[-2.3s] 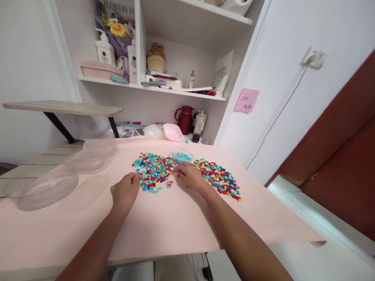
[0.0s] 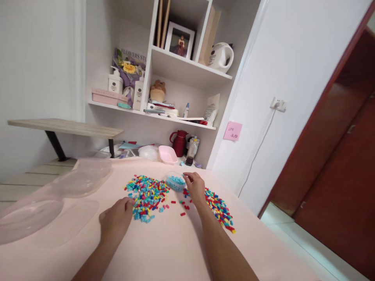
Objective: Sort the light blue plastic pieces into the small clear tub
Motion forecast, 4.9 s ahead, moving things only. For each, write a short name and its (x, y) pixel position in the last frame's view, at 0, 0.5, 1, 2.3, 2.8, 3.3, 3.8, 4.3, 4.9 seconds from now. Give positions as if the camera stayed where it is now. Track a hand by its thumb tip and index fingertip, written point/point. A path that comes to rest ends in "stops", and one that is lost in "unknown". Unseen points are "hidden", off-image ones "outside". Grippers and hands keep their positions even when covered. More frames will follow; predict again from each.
light blue plastic piece: (161, 210) (161, 210) (161, 210) (183, 179) hidden hidden hidden hidden hidden
light blue plastic piece: hidden hidden hidden hidden hidden hidden hidden (167, 203) (177, 181)
right hand: (185, 177)/(183, 175) (169, 203)/(165, 202) (178, 203)/(173, 199) (184, 180)/(183, 178) (167, 203)/(164, 204) (143, 225)/(138, 223) (174, 202)/(170, 204) (175, 205)/(168, 206) (179, 185)/(176, 183)

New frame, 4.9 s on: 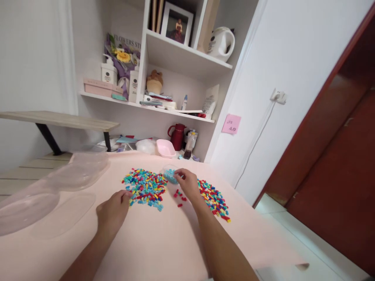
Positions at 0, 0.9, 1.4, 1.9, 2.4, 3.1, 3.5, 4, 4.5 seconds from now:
right hand: (176, 177)/(174, 176) (164, 210)/(158, 204) (164, 201)/(157, 201) (168, 203)/(165, 200) (170, 196)/(166, 194) (164, 207)/(160, 206) (160, 215)/(156, 205) (164, 209)/(163, 207) (187, 172)/(183, 168)

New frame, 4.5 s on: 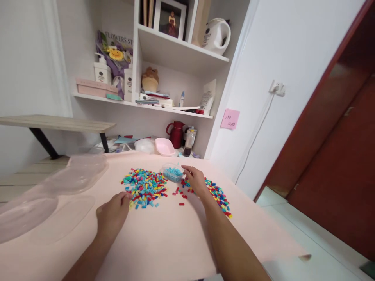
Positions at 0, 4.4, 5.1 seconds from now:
left hand: (127, 195)/(132, 198) (136, 206)/(142, 209) (125, 200)/(134, 197)
right hand: (186, 170)/(182, 167) (175, 166)/(167, 165) (167, 200)/(160, 199)

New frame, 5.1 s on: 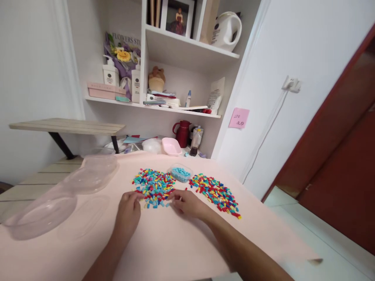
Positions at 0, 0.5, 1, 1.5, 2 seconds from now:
right hand: (176, 202)/(169, 200) (190, 193)/(184, 189) (172, 203)/(162, 204) (174, 208)/(168, 201) (174, 207)/(173, 204)

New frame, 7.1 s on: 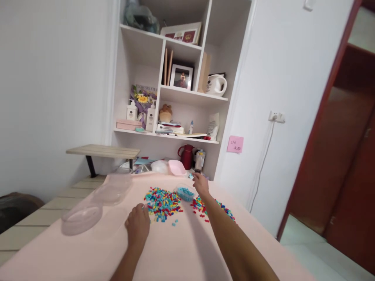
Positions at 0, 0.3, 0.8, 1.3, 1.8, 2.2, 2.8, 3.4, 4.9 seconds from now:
light blue plastic piece: (173, 224) (173, 224) (173, 224) (173, 224) (173, 224) (173, 224) (173, 224) (173, 224) (186, 197)
light blue plastic piece: (176, 221) (176, 221) (176, 222) (185, 192) hidden hidden hidden hidden hidden
left hand: (145, 207)/(143, 208) (145, 207)/(144, 210) (146, 207)/(145, 209) (146, 207)/(145, 209) (144, 210)/(146, 212) (147, 217)/(147, 211) (149, 222)/(146, 215) (148, 214)/(146, 212) (145, 212)/(146, 218)
right hand: (196, 175)/(191, 175) (185, 205)/(180, 208) (180, 223)/(176, 220) (186, 193)/(184, 193) (198, 191)/(193, 191) (194, 232)/(187, 221) (194, 237)/(187, 225) (191, 224)/(186, 220) (190, 198)/(185, 198)

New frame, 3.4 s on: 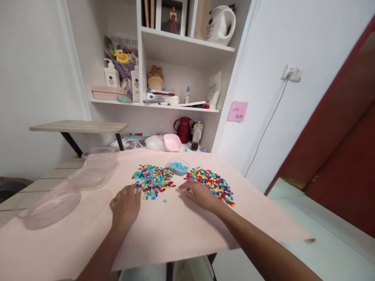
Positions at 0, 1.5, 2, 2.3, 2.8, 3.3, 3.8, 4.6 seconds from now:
light blue plastic piece: (165, 201) (178, 169) hidden hidden hidden hidden hidden hidden
right hand: (184, 195)/(179, 191) (183, 171)/(178, 171) (170, 185)/(163, 181) (179, 184)/(171, 181) (180, 185)/(173, 182) (180, 184)/(175, 183) (176, 185)/(172, 185) (194, 155)/(189, 154)

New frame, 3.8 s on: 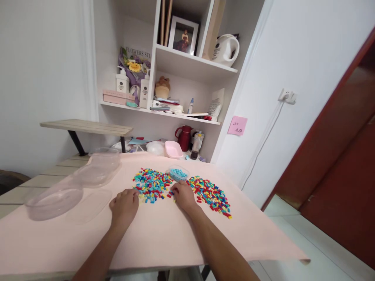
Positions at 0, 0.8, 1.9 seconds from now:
right hand: (176, 192)/(172, 192) (195, 164)/(191, 162) (180, 175)/(178, 176)

